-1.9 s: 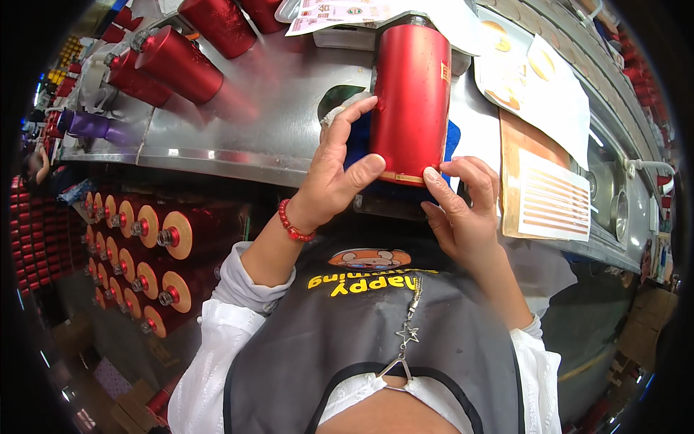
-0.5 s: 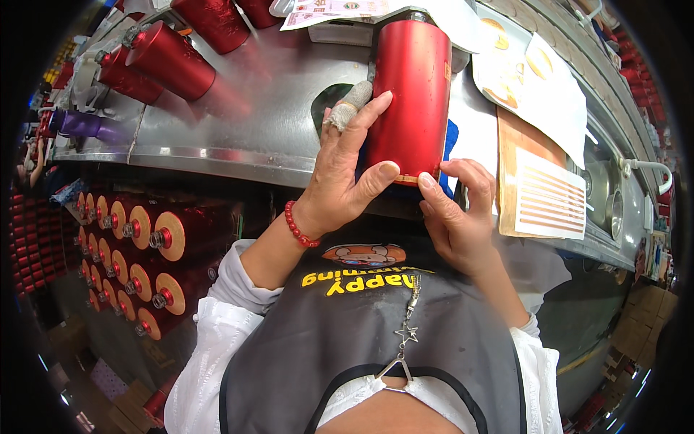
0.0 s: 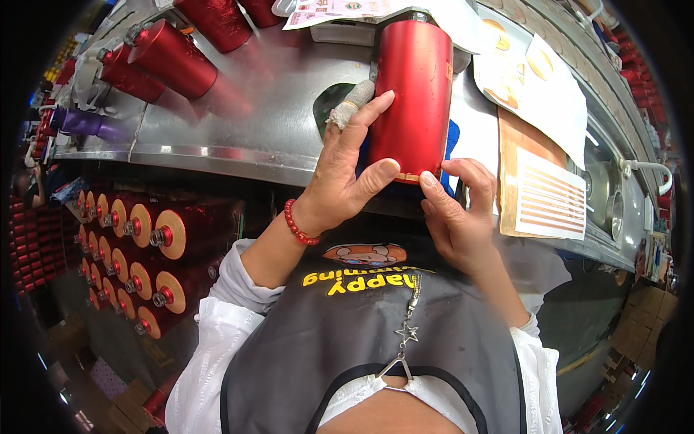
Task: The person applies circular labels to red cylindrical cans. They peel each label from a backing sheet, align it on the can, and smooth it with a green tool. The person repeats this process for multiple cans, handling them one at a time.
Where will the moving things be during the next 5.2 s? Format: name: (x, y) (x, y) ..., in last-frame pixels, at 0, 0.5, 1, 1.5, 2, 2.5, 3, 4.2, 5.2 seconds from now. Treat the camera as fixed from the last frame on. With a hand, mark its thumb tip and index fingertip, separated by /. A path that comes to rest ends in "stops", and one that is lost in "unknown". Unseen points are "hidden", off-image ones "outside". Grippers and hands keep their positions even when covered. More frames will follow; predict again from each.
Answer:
red bottle: (412, 100) (411, 100) (411, 100) (411, 100) (411, 100) (411, 100) (413, 99) (410, 96) (314, 210)
green rectangular scraper: hidden hidden hidden hidden hidden hidden (482, 190) (438, 193) hidden
left hand: (403, 170)/(386, 97) (402, 170)/(386, 96) (401, 168)/(382, 91) (386, 157)/(368, 93) (402, 170)/(370, 90) (400, 164)/(367, 92) (413, 207)/(439, 193) (400, 180)/(379, 114) (185, 182)/(199, 130)
right hand: (432, 200)/(419, 176) (433, 200)/(419, 177) (433, 200)/(419, 177) (434, 200)/(419, 176) (433, 199)/(419, 176) (433, 200)/(420, 176) (487, 176)/(492, 148) (448, 172)/(448, 159) (394, 257)/(396, 228)

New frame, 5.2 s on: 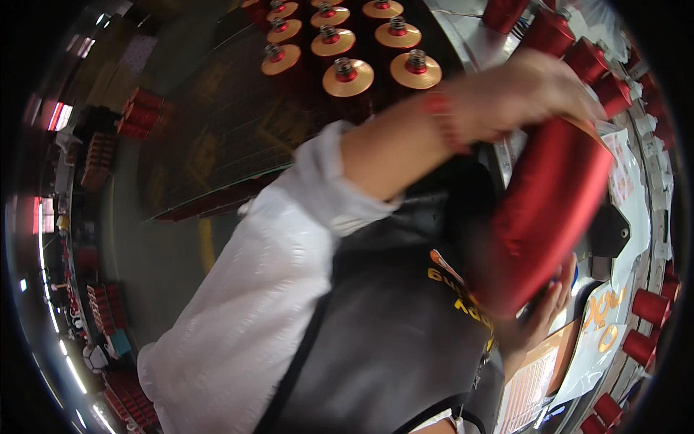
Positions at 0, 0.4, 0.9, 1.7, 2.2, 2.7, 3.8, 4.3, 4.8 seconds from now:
red bottle: (542, 212) (276, 121) (296, 102) (290, 100) stops
red bottle: (609, 95) (609, 95) (609, 95) (613, 113) (551, 127) (541, 109) (565, 113) (565, 113) (569, 139)
gold ring label: (608, 337) hidden hidden hidden hidden (597, 345) (615, 342) (626, 327) (608, 350)
green rectangular scraper: hidden hidden hidden hidden hidden hidden hidden (606, 362) (583, 380)
left hand: (571, 120)/(589, 126) (257, 87)/(246, 87) (282, 87)/(262, 79) (567, 144)/(563, 72) (562, 127)/(554, 66) (554, 97)/(541, 48) (543, 182)/(555, 162) (577, 119)/(582, 79) (598, 121)/(597, 129)
right hand: (507, 285)/(560, 273) (493, 225)/(501, 195) (629, 110)/(631, 95) (636, 98)/(645, 110) (633, 269)/(636, 255) (580, 367)/(582, 361) (618, 354)/(612, 355) (625, 338)/(617, 340) (609, 350)/(599, 353)

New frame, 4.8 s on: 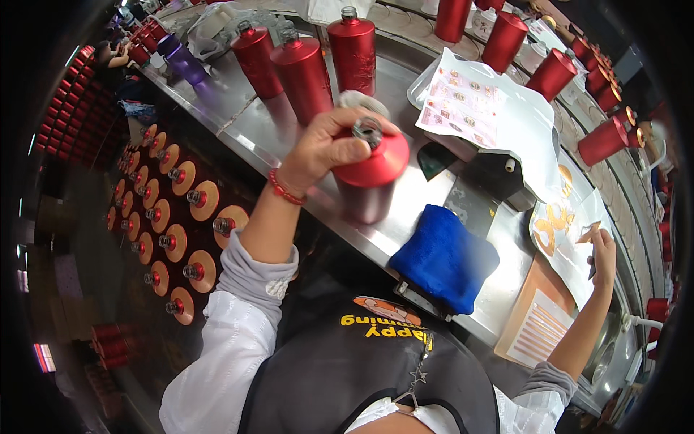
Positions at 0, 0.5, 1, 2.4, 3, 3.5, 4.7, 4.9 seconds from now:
red bottle: (369, 174) (396, 191) (404, 182) (405, 181) (406, 174) (410, 164) (400, 163) (395, 167)
gold ring label: (589, 233) (408, 162) (408, 178) (412, 173) (413, 167) (418, 157) (409, 152) (409, 155)
green rectangular scraper: (592, 267) (557, 251) (449, 210) (457, 181) (454, 181) (455, 179) (445, 175) hidden
left hand: (366, 146)/(388, 131) (337, 158)/(400, 131) (385, 184)/(380, 137) (389, 178)/(382, 125) (384, 158)/(388, 123) (421, 208)/(410, 174) (375, 150)/(377, 117) (370, 138)/(378, 116)
right hand: (592, 224)/(586, 234) (461, 152)/(442, 140) (445, 159)/(444, 181) (430, 169)/(431, 155) (427, 165)/(431, 149) (430, 167)/(438, 145) (432, 140)/(437, 135) (432, 141)/(436, 135)

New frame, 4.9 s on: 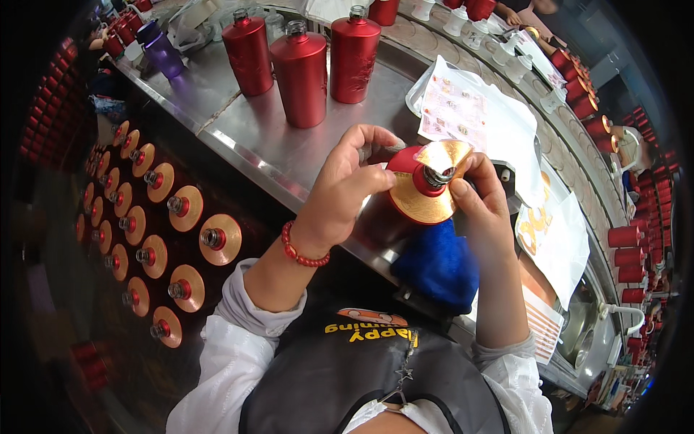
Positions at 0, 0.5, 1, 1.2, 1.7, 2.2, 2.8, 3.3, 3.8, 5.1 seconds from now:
red bottle: (408, 200) (408, 200) (406, 208) (410, 209) (419, 214) (419, 211) (418, 206) (426, 207) (394, 209) (405, 206)
red bottle: hidden hidden hidden hidden hidden hidden hidden (595, 157) (576, 138) (356, 108)
gold ring label: (427, 191) (427, 194) (427, 201) (431, 209) (425, 212) (429, 206) (422, 195) (420, 196) (389, 201) (408, 203)
left hand: (389, 173)/(395, 141) (380, 166)/(387, 150) (370, 162)/(375, 150) (396, 243)/(402, 202) (423, 246)/(389, 187) (426, 224)/(394, 160) (422, 242)/(414, 226) (414, 266)/(423, 267) (348, 246)/(314, 190) (411, 255)/(378, 167)
right hand: (455, 180)/(456, 169) (455, 183)/(457, 170) (456, 192)/(458, 177) (458, 199)/(459, 182) (445, 217)/(451, 205) (446, 212)/(454, 201) (448, 208)/(454, 190) (500, 232)/(500, 206) (598, 131)/(603, 119) (339, 43)/(352, 39)

